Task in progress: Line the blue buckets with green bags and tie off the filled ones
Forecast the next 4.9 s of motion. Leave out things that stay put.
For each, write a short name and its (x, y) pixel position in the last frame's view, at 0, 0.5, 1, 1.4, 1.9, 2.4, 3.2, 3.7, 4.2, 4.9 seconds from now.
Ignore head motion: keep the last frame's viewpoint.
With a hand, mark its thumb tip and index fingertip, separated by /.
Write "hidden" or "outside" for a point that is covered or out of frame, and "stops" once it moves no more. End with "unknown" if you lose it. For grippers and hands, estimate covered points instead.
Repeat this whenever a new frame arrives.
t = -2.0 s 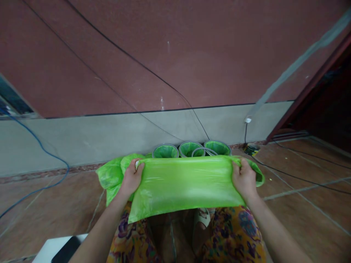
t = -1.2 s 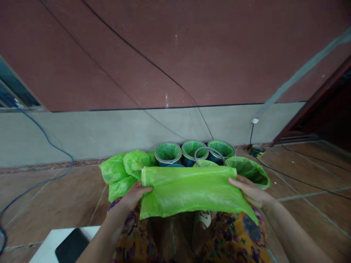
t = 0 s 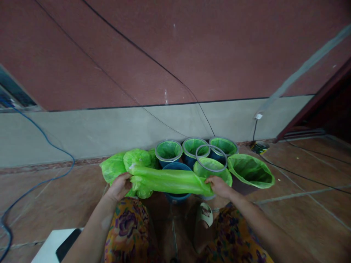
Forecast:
green plastic bag: (171, 180) (171, 178) (178, 182) (182, 180) (180, 180) (185, 182) (183, 183) (181, 188) (180, 187) (181, 183)
left hand: (135, 176)/(136, 173) (166, 172)/(166, 175) (173, 179)/(176, 180) (168, 172)/(169, 176) (170, 175)/(175, 169) (160, 171)/(161, 171) (162, 174)/(165, 175) (167, 171)/(169, 172) (166, 171)/(169, 169) (164, 170)/(166, 171)
right hand: (211, 186)/(204, 186) (189, 181)/(183, 178) (183, 174)/(180, 176) (196, 171)/(193, 174) (182, 173)/(182, 173) (196, 172)/(197, 174) (185, 167)/(185, 171) (184, 171)/(182, 164) (182, 168)/(181, 166) (186, 167)/(184, 162)

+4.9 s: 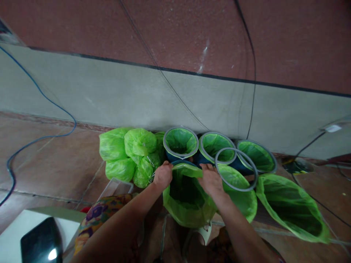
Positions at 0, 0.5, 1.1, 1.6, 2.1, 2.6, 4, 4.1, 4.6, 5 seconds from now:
green plastic bag: (189, 197) (189, 196) (192, 195) (193, 196) (187, 203) (188, 203) (185, 203) (186, 202) (185, 200) (191, 190)
left hand: (169, 171)/(172, 171) (169, 171)/(172, 173) (169, 170)/(172, 171) (169, 170)/(173, 170) (179, 172)/(180, 174) (180, 171)/(181, 173) (179, 172)/(179, 173) (178, 171)/(177, 172) (176, 172)/(178, 171) (167, 169)/(171, 169)
right hand: (200, 177)/(199, 167) (202, 168)/(200, 171) (201, 175)/(200, 161) (202, 167)/(200, 171) (188, 171)/(186, 160) (189, 172)/(187, 171) (189, 170)/(186, 172) (191, 169)/(188, 171) (187, 170)/(184, 173) (213, 168)/(210, 172)

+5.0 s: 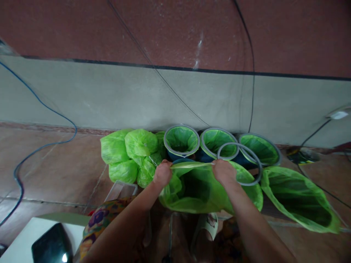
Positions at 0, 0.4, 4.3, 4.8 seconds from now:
green plastic bag: (195, 188) (191, 188) (186, 186) (189, 187)
blue bucket: (185, 188) (185, 188) (195, 200) (204, 202)
left hand: (170, 169)/(174, 168) (178, 170)/(178, 166) (168, 205)/(167, 200) (177, 195)/(172, 185)
right hand: (215, 165)/(212, 169) (197, 171)/(195, 166) (200, 210)/(201, 204) unknown

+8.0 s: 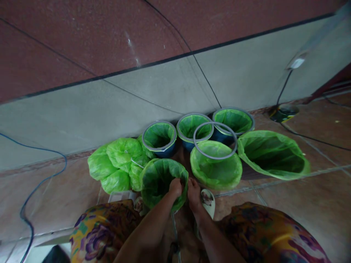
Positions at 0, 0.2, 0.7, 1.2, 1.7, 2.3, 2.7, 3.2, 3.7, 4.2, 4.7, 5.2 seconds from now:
green plastic bag: (163, 184) (164, 185) (164, 185) (169, 180) (168, 180) (169, 181) (167, 181) (169, 181) (168, 181) (171, 184) stops
left hand: (184, 185)/(184, 187) (182, 186)/(180, 188) (183, 201)/(183, 194) (166, 213)/(173, 204) (186, 179)/(187, 175) (176, 180)/(175, 177) (185, 169)/(183, 171) (186, 175)/(189, 176) (180, 173)/(183, 173) (155, 164)/(158, 162) (153, 168)/(157, 168) (165, 160)/(166, 160)

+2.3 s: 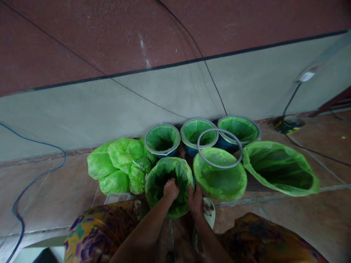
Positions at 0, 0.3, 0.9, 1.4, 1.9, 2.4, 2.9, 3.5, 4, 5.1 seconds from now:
green plastic bag: (169, 186) (168, 187) (170, 186) (169, 187) (172, 190) (172, 190) (173, 191) (168, 194) (168, 196) (164, 195)
blue bucket: (169, 189) (169, 190) (169, 190) (169, 190) (169, 190) (169, 190) (170, 191) (166, 195) (166, 197) (164, 198)
left hand: (177, 186)/(176, 182) (188, 176)/(185, 177) (188, 182)/(191, 183) (182, 179)/(184, 180) (157, 168)/(159, 165) (155, 172)/(159, 172) (167, 164)/(168, 164) (161, 169)/(157, 159) (163, 165)/(163, 167) (138, 175)/(138, 173)
right hand: (191, 186)/(194, 182) (195, 185)/(195, 185) (199, 186)/(196, 187) (195, 172)/(192, 169) (187, 169)/(185, 169) (184, 167)/(185, 169) (178, 164)/(178, 164) (184, 179)/(187, 177) (172, 163)/(172, 164) (218, 156)/(216, 156)

